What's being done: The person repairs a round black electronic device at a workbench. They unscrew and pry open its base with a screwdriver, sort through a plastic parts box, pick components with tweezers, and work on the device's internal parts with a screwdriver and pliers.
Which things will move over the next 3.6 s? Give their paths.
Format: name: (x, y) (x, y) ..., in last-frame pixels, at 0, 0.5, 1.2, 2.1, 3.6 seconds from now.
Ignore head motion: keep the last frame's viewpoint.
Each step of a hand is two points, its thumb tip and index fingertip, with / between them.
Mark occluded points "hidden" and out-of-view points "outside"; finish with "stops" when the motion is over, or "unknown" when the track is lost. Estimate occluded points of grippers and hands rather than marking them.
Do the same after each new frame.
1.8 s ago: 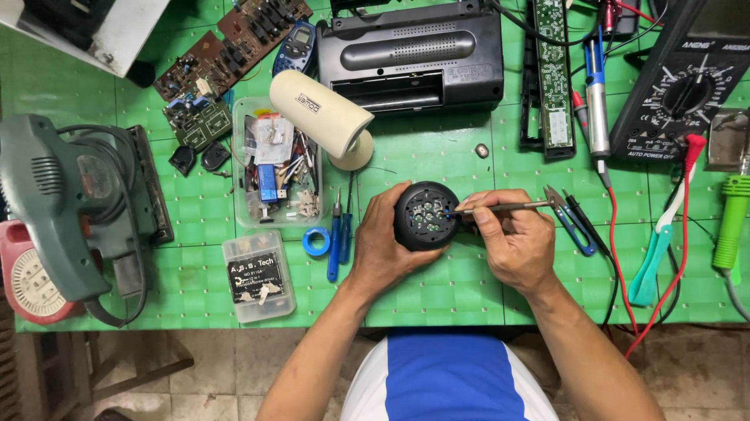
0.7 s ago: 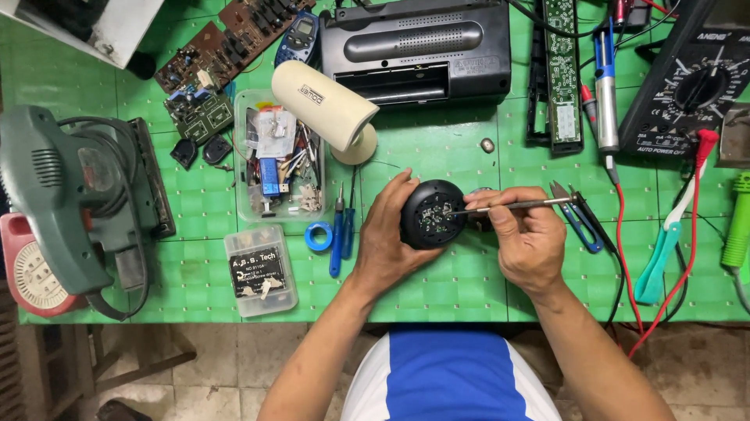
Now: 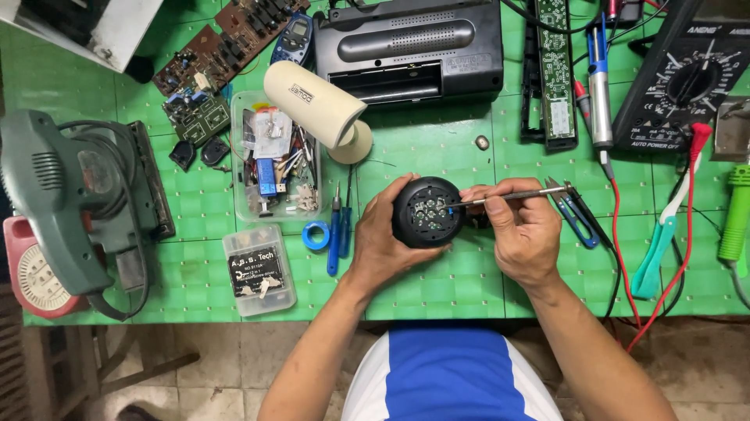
slim metal screwdriver: (507, 196) (509, 196) (508, 195) (495, 208) (489, 208)
right hand: (488, 196)/(489, 196) (489, 198)/(489, 196) (488, 199)/(488, 197) (469, 204)/(471, 205) (459, 205)/(462, 208)

